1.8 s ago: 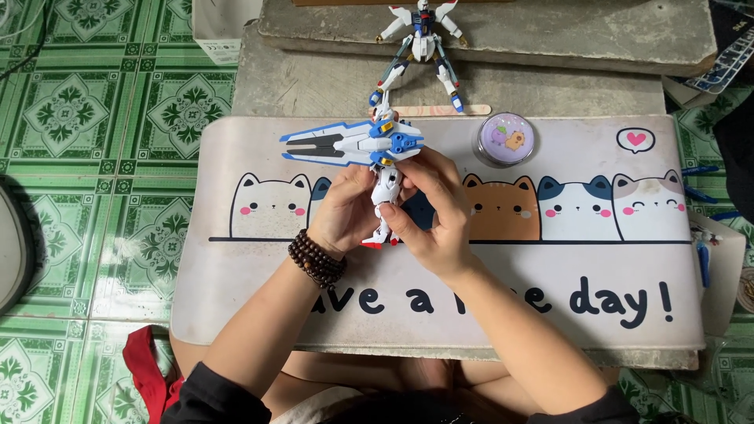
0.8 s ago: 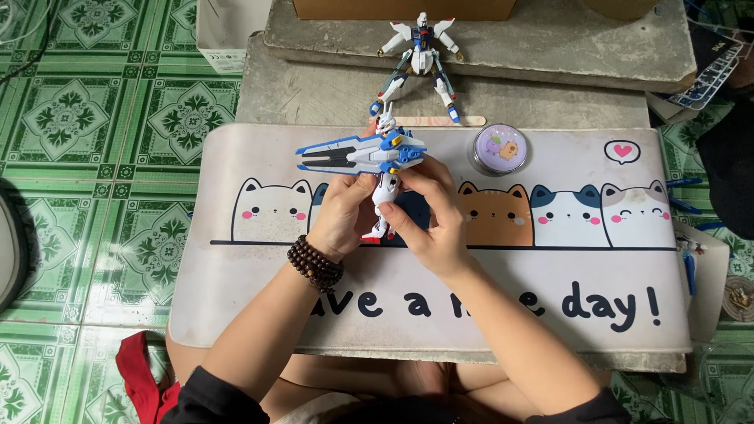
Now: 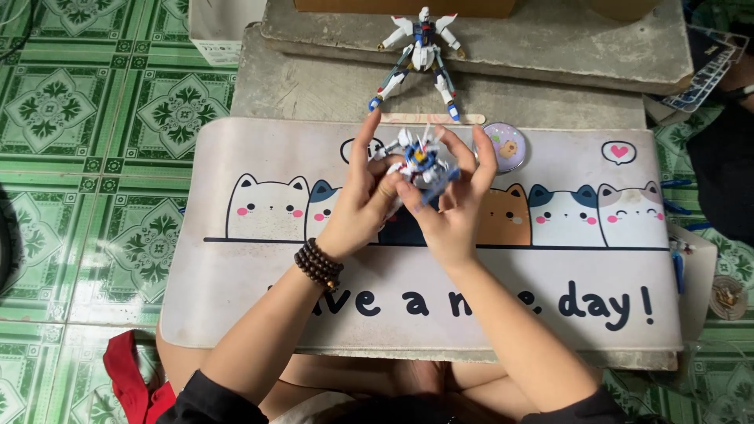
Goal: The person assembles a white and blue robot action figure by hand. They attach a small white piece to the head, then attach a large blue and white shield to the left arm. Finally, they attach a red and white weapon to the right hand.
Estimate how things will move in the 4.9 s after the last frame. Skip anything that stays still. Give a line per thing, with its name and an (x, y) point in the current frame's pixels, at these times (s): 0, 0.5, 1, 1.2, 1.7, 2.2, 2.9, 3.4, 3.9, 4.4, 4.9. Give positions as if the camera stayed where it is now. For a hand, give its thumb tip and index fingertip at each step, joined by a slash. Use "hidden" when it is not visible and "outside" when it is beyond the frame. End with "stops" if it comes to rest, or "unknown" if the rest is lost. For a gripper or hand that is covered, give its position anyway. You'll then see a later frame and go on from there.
left hand: (395, 176)/(370, 112) (409, 180)/(372, 113) (414, 186)/(378, 115) (412, 180)/(377, 108) (408, 176)/(374, 100) (403, 175)/(401, 163) (399, 173)/(405, 164) (399, 174)/(392, 152) (401, 177)/(385, 146) (408, 181)/(395, 143) (407, 183)/(397, 132)
right hand: (396, 183)/(476, 132) (411, 166)/(439, 142) (421, 170)/(450, 129) (420, 172)/(452, 129) (421, 175)/(448, 129) (422, 174)/(456, 119) (416, 174)/(462, 113) (402, 183)/(440, 130) (410, 179)/(460, 122) (427, 172)/(466, 124) (423, 172)/(460, 123)

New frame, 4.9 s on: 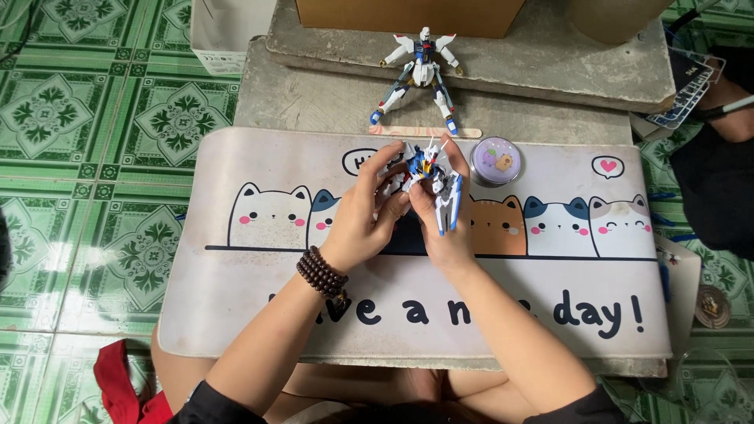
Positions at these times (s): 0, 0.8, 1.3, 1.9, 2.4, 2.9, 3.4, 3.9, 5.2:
white and blue robot figure with shield: (424, 180) (413, 169) (420, 175) (416, 173) (416, 174) (418, 176) (414, 172) (416, 173) (428, 172)
left hand: (405, 195)/(397, 146) (401, 195)/(388, 136) (401, 198)/(396, 141) (403, 193)/(385, 133) (403, 202)/(387, 143) (400, 199)/(378, 122) (419, 203)/(368, 133) (427, 205)/(394, 152) (427, 204)/(410, 197)
right hand: (420, 185)/(455, 139) (418, 166)/(406, 152) (420, 171)/(406, 160) (428, 182)/(417, 171) (429, 181)/(415, 171) (431, 178)/(416, 171) (428, 175)/(425, 182) (425, 173)/(417, 174) (436, 174)/(435, 197)

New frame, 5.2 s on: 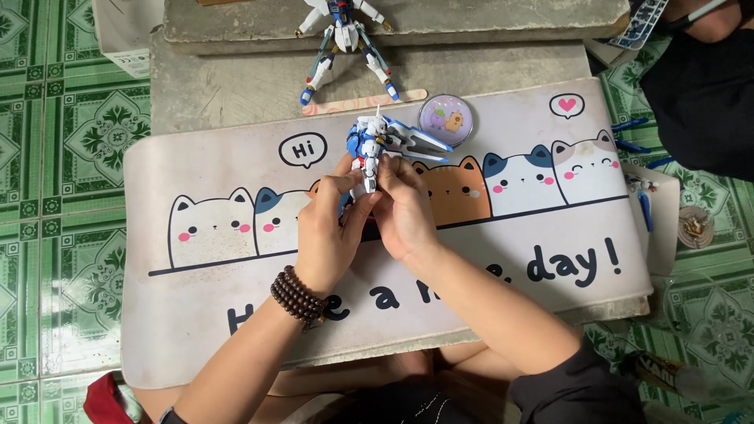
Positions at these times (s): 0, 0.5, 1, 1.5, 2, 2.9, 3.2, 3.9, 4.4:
white and blue robot figure with shield: (370, 153) (366, 153) (366, 151) (365, 152) (365, 153) (361, 160) (357, 162) (358, 177) (364, 176)
left hand: (375, 191)/(354, 187) (373, 184)/(351, 180) (371, 182)/(349, 178) (361, 182)/(343, 176) (362, 183)/(345, 179) (347, 179)/(339, 176) (361, 188)/(338, 170) (350, 182)/(349, 166) (351, 184)/(359, 172)
right hand: (380, 154)/(385, 180) (379, 156)/(378, 185) (374, 155)/(374, 179) (373, 154)/(375, 176) (374, 149)/(356, 158) (374, 162)/(364, 157) (376, 165)/(370, 161) (365, 162)/(365, 166) (362, 166)/(367, 170)

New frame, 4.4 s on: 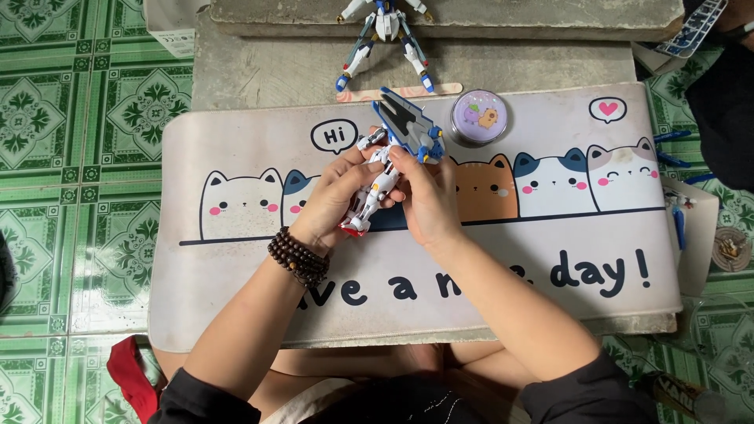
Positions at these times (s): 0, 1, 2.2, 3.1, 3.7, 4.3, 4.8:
white and blue robot figure with shield: (390, 157) (391, 157) (366, 170) (357, 176) (370, 142) (367, 142) (370, 148)
left hand: (377, 164)/(386, 154) (379, 164)/(389, 159) (344, 173)/(376, 172) (337, 185)/(366, 201) (360, 148)/(350, 128) (376, 150)/(359, 142) (367, 151)/(353, 118)
right hand: (389, 145)/(393, 150) (383, 144)/(388, 145) (373, 192)/(389, 116) (365, 198)/(394, 111) (360, 181)/(378, 150) (377, 164)/(380, 144) (379, 157)/(389, 147)

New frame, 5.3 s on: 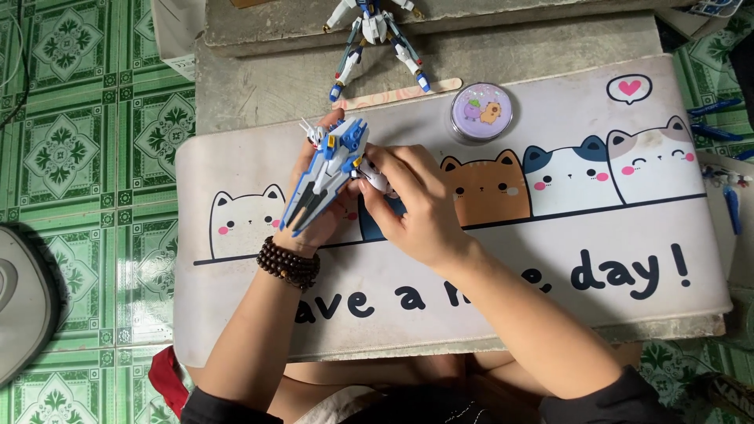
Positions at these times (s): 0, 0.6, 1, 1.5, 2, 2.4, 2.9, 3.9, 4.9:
white and blue robot figure with shield: (343, 158) (343, 162) (356, 157) (360, 161) (360, 164) (358, 166) (354, 155) (362, 149) (359, 151)
left hand: (349, 168)/(339, 108) (351, 174)/(349, 115) (352, 160)/(336, 114) (355, 165)/(338, 141) (360, 173)/(343, 148) (360, 175)/(340, 150) (349, 164)/(323, 111) (363, 173)/(351, 162) (357, 175)/(350, 166)
right hand: (361, 177)/(363, 154) (358, 177)/(369, 158) (368, 174)/(376, 148) (371, 181)/(368, 156) (370, 184)/(369, 159) (369, 188)/(369, 161) (366, 178)/(366, 146) (378, 175)/(378, 151) (376, 174)/(376, 147)

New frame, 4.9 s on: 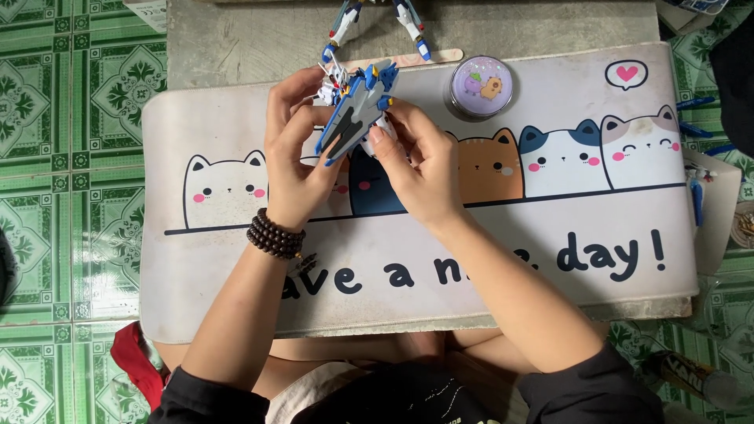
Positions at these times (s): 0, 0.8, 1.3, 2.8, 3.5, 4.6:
white and blue robot figure with shield: (357, 110) (357, 124) (364, 115) (370, 117) (364, 126) (373, 123)
left hand: (353, 136)/(345, 127) (354, 143)/(342, 128) (358, 139)/(354, 116) (352, 141)/(296, 59) (368, 155)/(332, 80) (364, 143)/(335, 84)
right hand: (374, 136)/(375, 106) (368, 148)/(375, 112) (371, 143)/(383, 106) (386, 140)/(380, 106) (383, 150)/(372, 121) (387, 140)/(387, 113)

